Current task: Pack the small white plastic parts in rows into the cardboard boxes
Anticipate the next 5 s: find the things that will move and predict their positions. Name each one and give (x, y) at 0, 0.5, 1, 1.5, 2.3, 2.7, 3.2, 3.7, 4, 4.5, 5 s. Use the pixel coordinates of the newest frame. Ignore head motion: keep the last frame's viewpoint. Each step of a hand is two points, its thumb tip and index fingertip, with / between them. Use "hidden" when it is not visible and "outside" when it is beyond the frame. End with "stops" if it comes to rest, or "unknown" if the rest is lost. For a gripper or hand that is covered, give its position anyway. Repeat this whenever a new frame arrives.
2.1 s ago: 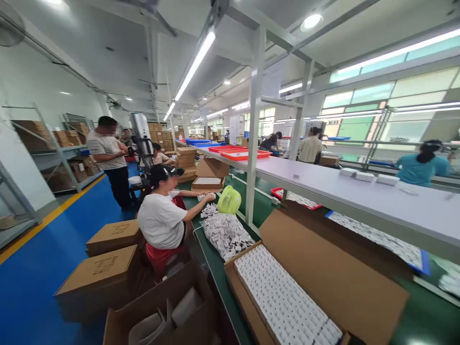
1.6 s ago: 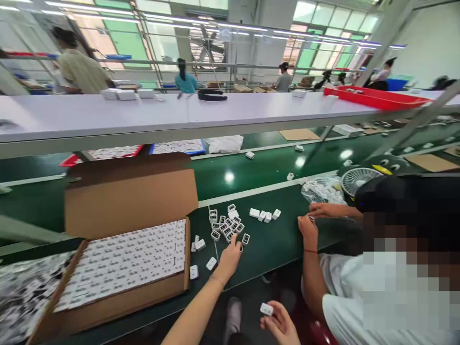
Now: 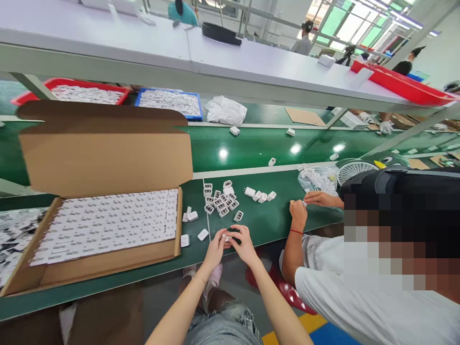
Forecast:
white charger with cover: (227, 239) (214, 243) (208, 234) (208, 234) (208, 234) (208, 234) (208, 234) (208, 234) hidden hidden hidden
white charger housing: (239, 216) (239, 216) (238, 213) (233, 240) (232, 241) (232, 241) (234, 240) hidden hidden hidden hidden
small white plastic cover: hidden hidden (254, 237) (233, 236) hidden hidden hidden hidden hidden hidden hidden
white charger housing: hidden hidden hidden hidden hidden hidden hidden hidden hidden (239, 227) (236, 239)
small white plastic cover: hidden hidden hidden hidden hidden hidden hidden hidden (234, 192) (257, 243) hidden
left hand: (226, 237)/(228, 231) (210, 246)/(213, 237) (243, 220)/(240, 210) (236, 244)/(236, 237) (231, 240)/(236, 236) stops
right hand: (232, 240)/(227, 236) (181, 209)/(180, 209) (258, 244)/(259, 235) (237, 238)/(235, 236) (236, 240)/(232, 239) (237, 240)/(233, 239) (237, 241)/(234, 237) (182, 216)/(180, 214) (235, 196)/(231, 190) (257, 246)/(256, 243) (240, 239)/(238, 237)

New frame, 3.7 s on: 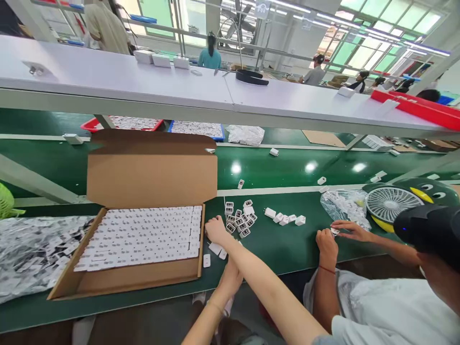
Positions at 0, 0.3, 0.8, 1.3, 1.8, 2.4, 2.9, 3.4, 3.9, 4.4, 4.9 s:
white charger housing: hidden hidden (264, 250) (260, 262) (260, 260) (244, 256) (235, 258) (91, 295) (76, 300) (96, 294) (85, 283)
small white plastic cover: hidden (261, 211) (284, 269) hidden hidden hidden hidden hidden hidden hidden hidden
white charger block: (206, 260) (206, 260) (206, 260) (206, 260) (206, 260) (206, 258) (185, 283) (75, 292) (76, 289) (90, 288) (63, 296)
right hand: (206, 231)/(205, 229) (262, 216)/(258, 209) (285, 273)/(283, 269) (264, 263)/(262, 260) (263, 261)/(261, 259) (247, 263)/(241, 251) (236, 263)/(236, 245) (90, 307)/(85, 284) (78, 313)/(75, 289) (104, 297)/(94, 290) (71, 309)/(68, 300)

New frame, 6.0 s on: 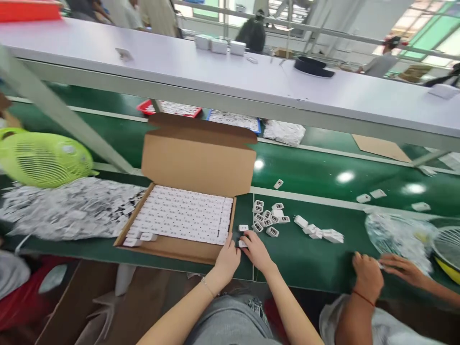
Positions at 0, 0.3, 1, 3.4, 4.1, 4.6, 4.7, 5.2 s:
white charger block: (243, 243) (244, 240) (159, 250) hidden hidden hidden hidden hidden
white charger block: (240, 267) (244, 277) (148, 244) hidden hidden hidden hidden hidden
stack of white chargers: hidden hidden hidden hidden (308, 219) (305, 248) stops
stack of white chargers: hidden hidden hidden (301, 208) (301, 208) (313, 214) (317, 215) (319, 218)
left hand: (238, 252)/(238, 250) (245, 286)/(239, 271) (141, 247)/(142, 244) (244, 231)/(252, 233) (292, 213)/(301, 206) (306, 219)/(310, 224) (309, 226)/(315, 230) (318, 225)/(328, 212)
right hand: (245, 247)/(239, 239) (246, 242)/(239, 230) (168, 258)/(160, 241) (305, 220)/(307, 212) (308, 220)/(314, 217) (305, 255)/(309, 244) stops

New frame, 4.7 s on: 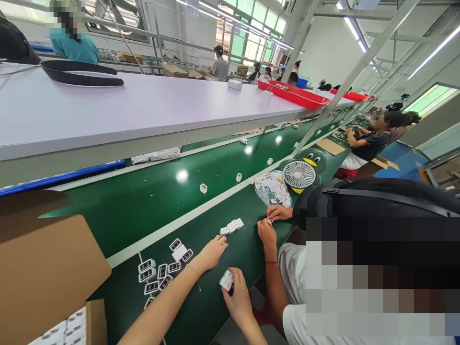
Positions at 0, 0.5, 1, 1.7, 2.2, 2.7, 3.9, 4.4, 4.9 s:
stack of white chargers: (226, 280) (227, 280) (236, 286) outside outside hidden hidden hidden hidden
stack of white chargers: (222, 234) (226, 235) (184, 330) hidden outside hidden hidden hidden hidden
stack of white chargers: hidden hidden (232, 248) (232, 248) (232, 248) (232, 248) (210, 270) outside outside
left hand: (220, 253)/(228, 251) (228, 243)/(228, 223) outside/(187, 309) unknown
right hand: (230, 288)/(229, 271) (230, 289)/(229, 271) (234, 294)/(239, 273) outside outside outside (207, 278)/(214, 254) outside outside

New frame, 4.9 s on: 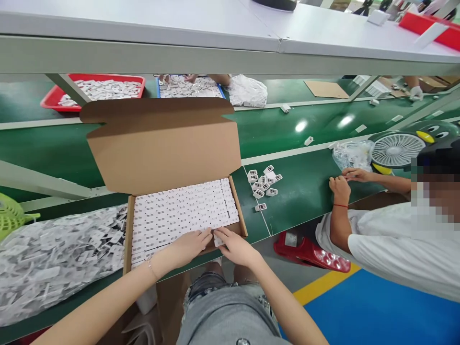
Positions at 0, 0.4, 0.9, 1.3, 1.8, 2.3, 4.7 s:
stack of white chargers: (208, 238) (197, 244) (206, 236) hidden hidden hidden hidden
left hand: (198, 245)/(211, 239) (182, 253)/(195, 243) (197, 250)/(206, 245) (255, 211)/(257, 202) (264, 207)/(264, 202) (266, 212)/(261, 202) unknown
right hand: (222, 247)/(213, 231) (224, 239)/(221, 229) (217, 237)/(214, 227) (288, 187)/(282, 182) (289, 173)/(284, 167) (273, 193)/(267, 189) (299, 208)/(293, 205)

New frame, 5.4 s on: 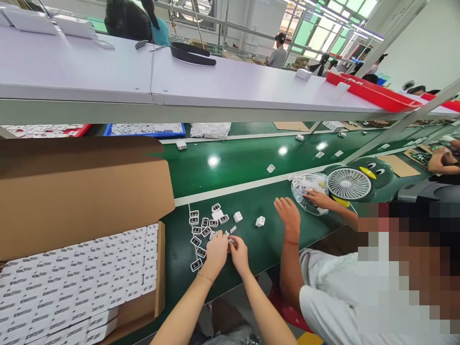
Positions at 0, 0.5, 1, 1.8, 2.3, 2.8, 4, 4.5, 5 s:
white charger housing: (196, 265) (196, 265) (196, 265) (193, 278) (196, 272) (183, 262) stops
handful of white plastic covers: (229, 235) (217, 241) stops
small white plastic cover: hidden (237, 240) (222, 267) (194, 276) hidden hidden hidden hidden hidden
white charger housing: hidden hidden (202, 255) (202, 255) (202, 255) (202, 255) (204, 275) stops
left hand: (222, 242)/(225, 238) (227, 237)/(228, 237) (197, 281)/(185, 263) (199, 280)/(199, 269) (194, 273)/(198, 267) (197, 274)/(191, 258) (207, 278)/(210, 266) (205, 274)/(209, 265) (204, 273)/(209, 266)
right hand: (231, 243)/(228, 238) (238, 242)/(238, 238) (224, 269)/(229, 260) (198, 276)/(193, 276) (198, 273)/(192, 270) (215, 272)/(212, 267) unknown

